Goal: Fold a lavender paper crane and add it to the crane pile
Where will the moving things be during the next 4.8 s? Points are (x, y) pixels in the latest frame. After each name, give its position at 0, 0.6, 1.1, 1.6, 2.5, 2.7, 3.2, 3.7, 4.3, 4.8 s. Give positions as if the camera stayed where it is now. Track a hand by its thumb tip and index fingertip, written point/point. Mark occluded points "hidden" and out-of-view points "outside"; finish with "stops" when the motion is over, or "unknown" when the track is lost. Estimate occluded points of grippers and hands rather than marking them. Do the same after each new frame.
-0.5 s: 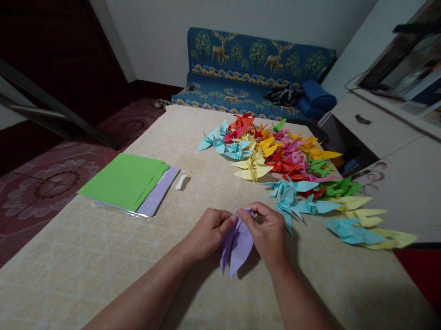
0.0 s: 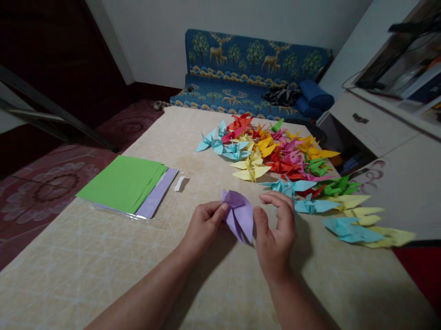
partly folded lavender paper crane: (238, 214) (227, 194) (230, 194) (236, 196) (234, 200) (228, 199) (222, 199) (224, 197) (226, 215) (223, 219)
left hand: (233, 205)/(232, 221) (225, 198)/(222, 203) (225, 199)/(222, 196) (231, 205)/(229, 195) (233, 206)/(231, 193) (229, 201)/(228, 198) (219, 195)/(221, 195) (223, 195)/(224, 199) (233, 206)/(231, 207) (236, 209)/(230, 214)
right hand: (259, 206)/(259, 200) (240, 207)/(237, 209) (238, 208)/(235, 210) (236, 208)/(231, 203) (230, 212)/(225, 208) (231, 211)/(227, 213) (235, 208)/(232, 209) (233, 215)/(234, 216) (235, 211)/(236, 208) (234, 209)/(233, 208)

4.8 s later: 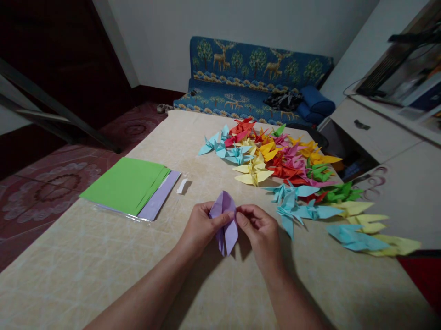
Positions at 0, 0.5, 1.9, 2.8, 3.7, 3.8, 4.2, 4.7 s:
partly folded lavender paper crane: (226, 224) (227, 226) (227, 234) (229, 236) (222, 211) (222, 210) (222, 209) (227, 216)
left hand: (239, 213)/(232, 218) (230, 207)/(231, 220) (236, 210)/(229, 230) (248, 231)/(235, 235) (227, 203)/(224, 208) (226, 202)/(223, 207) (224, 200)/(220, 206) (232, 208)/(230, 209)
right hand: (237, 214)/(236, 213) (234, 216)/(238, 218) (240, 211)/(238, 219) (241, 214)/(242, 220) (238, 216)/(235, 217) (239, 214)/(234, 216) (236, 211)/(237, 211) (233, 210)/(234, 217)

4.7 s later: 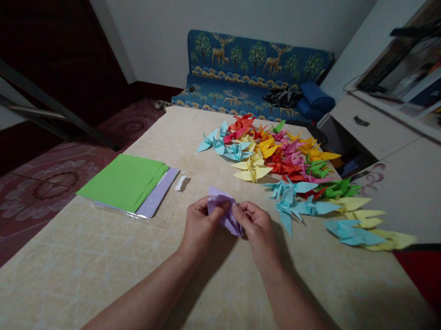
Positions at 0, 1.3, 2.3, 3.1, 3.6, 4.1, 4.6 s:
partly folded lavender paper crane: (225, 212) (223, 224) (228, 237) (228, 239) (229, 238) stops
left hand: (230, 204)/(229, 205) (235, 210)/(227, 219) (248, 230)/(236, 235) (248, 230)/(235, 236) (248, 231)/(239, 238) (249, 234)/(237, 242) (248, 230)/(238, 242)
right hand: (232, 206)/(233, 213) (237, 209)/(234, 204) (237, 213)/(236, 210) (236, 211)/(236, 211) (246, 204)/(245, 221) (254, 201)/(252, 221) (249, 201)/(245, 219)

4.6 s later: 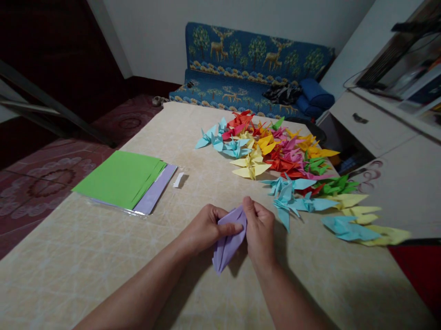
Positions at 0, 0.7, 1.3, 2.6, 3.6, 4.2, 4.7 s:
partly folded lavender paper crane: (229, 237) (228, 196) (233, 200) (240, 224) (251, 211) (241, 195) (223, 193)
left hand: (246, 226)/(236, 238) (227, 205)/(226, 178) (235, 206)/(236, 204) (239, 213)/(236, 206) (244, 227)/(234, 209) (213, 189)/(208, 185) (228, 198)/(227, 207)
right hand: (247, 197)/(244, 216) (235, 207)/(235, 192) (236, 207)/(238, 208) (242, 202)/(243, 210) (260, 196)/(260, 206) (255, 196)/(255, 200) (234, 205)/(233, 203)

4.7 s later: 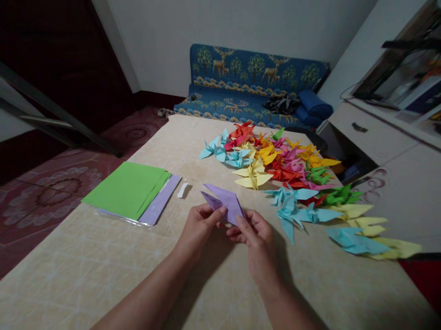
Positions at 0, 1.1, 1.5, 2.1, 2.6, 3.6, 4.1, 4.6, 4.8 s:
partly folded lavender paper crane: (226, 204) (227, 223) (225, 224) (225, 226) (227, 228) (225, 226) (222, 223) (222, 222) (220, 219)
left hand: (231, 209)/(231, 218) (240, 222)/(234, 220) (238, 221)/(233, 222) (240, 224)/(235, 225) (238, 219)/(236, 221) (235, 216)/(235, 219) (233, 214)/(230, 222) (231, 216)/(231, 224) (228, 212)/(228, 223)

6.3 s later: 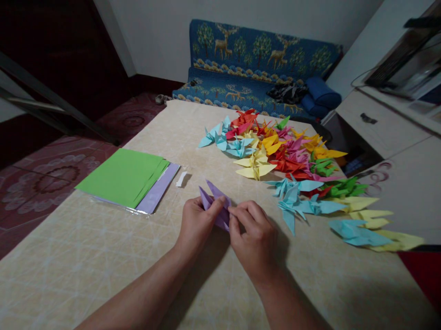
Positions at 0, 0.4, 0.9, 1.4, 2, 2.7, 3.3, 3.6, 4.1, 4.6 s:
partly folded lavender paper crane: (218, 205) (217, 204) (229, 210) (227, 214) (226, 219) (223, 228) (222, 227) (220, 229) (237, 209) (233, 201)
left hand: (226, 198)/(225, 207) (226, 196)/(224, 204) (227, 194)/(228, 206) (232, 200)/(228, 207) (233, 200)/(231, 207) (236, 206)/(231, 215) (237, 203)/(228, 212) (230, 197)/(228, 208) (227, 201)/(228, 187) (233, 203)/(229, 204)
right hand: (236, 212)/(228, 213) (231, 214)/(228, 212) (234, 209)/(240, 217) (234, 209)/(236, 218) (234, 211)/(237, 222) (232, 217)/(238, 232) (235, 219)/(238, 233) (229, 218)/(234, 232) (244, 203)/(247, 198) (253, 199)/(247, 200)

